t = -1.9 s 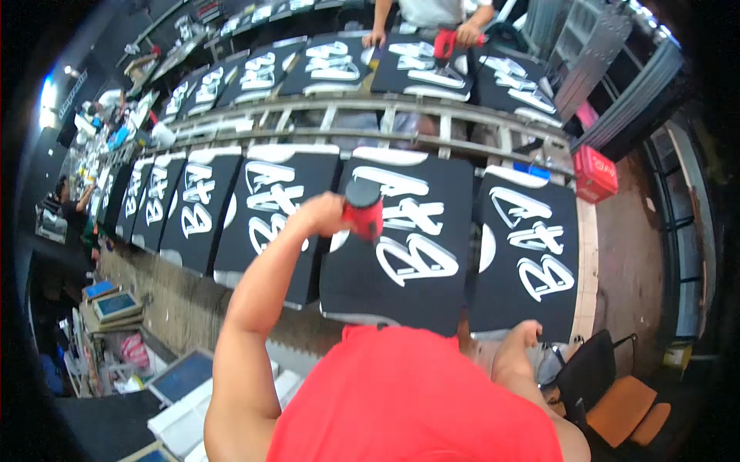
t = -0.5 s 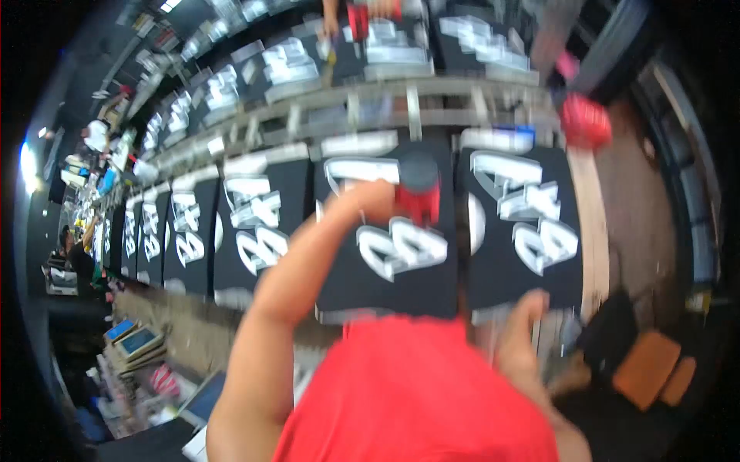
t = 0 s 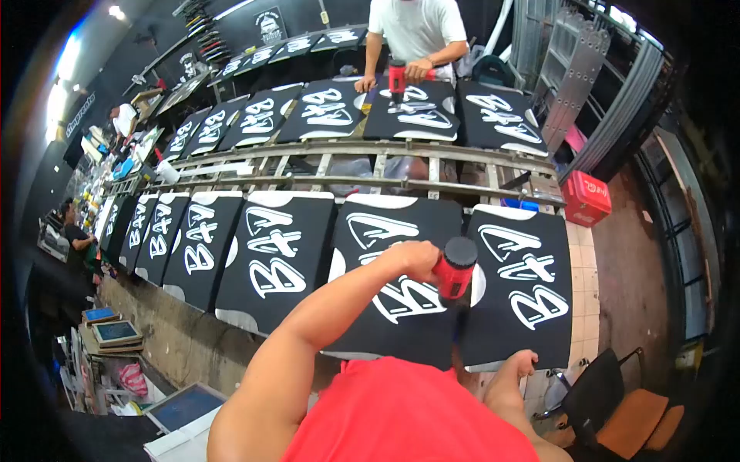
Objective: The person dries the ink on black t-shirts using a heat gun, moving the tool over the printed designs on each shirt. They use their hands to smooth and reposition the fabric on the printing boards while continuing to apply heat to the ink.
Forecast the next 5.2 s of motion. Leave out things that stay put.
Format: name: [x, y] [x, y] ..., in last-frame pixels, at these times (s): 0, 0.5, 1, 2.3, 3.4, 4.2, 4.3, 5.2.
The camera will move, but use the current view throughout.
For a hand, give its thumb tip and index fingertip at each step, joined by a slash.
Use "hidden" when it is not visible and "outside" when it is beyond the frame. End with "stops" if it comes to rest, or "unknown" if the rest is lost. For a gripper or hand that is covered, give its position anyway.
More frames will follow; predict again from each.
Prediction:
red heat gun: [456, 270] [435, 276] [363, 266] [390, 282] [388, 271] [489, 381] [530, 382] [674, 368]
left hand: [437, 278]/[434, 266] [413, 294]/[415, 280] [348, 287]/[349, 269] [382, 292]/[382, 275] [378, 290]/[379, 275] [481, 414]/[484, 393] [519, 413]/[524, 390] [502, 374]/[503, 359]
right hand: [537, 359]/[526, 368] [537, 358]/[531, 367] [533, 354]/[526, 362] [540, 359]/[528, 366] [541, 358]/[530, 368] [533, 395]/[523, 392] [547, 410]/[540, 396] [666, 359]/[665, 361]

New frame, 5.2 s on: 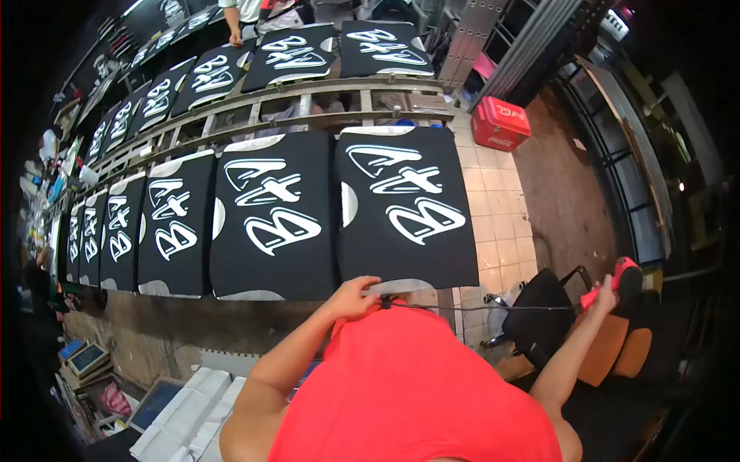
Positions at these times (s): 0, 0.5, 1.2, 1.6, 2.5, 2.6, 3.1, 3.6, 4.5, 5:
red heat gun: [620, 284] [455, 124] [431, 115] [399, 110] [349, 112] [364, 113] [439, 111] [422, 122] [372, 119] [402, 123]
left hand: [377, 292]/[378, 276] [364, 240]/[357, 227] [352, 236]/[343, 222] [348, 231]/[339, 214] [348, 233]/[341, 214] [347, 233]/[341, 214] [349, 232]/[343, 214] [351, 231]/[344, 214] stops
right hand: [606, 273]/[607, 276] [461, 141]/[461, 138] [437, 131]/[439, 131] [406, 127]/[412, 126] [356, 129]/[365, 124] [372, 128]/[378, 123] [444, 129]/[448, 126] [436, 142]/[444, 135] [393, 139]/[393, 131] [422, 139]/[424, 137]

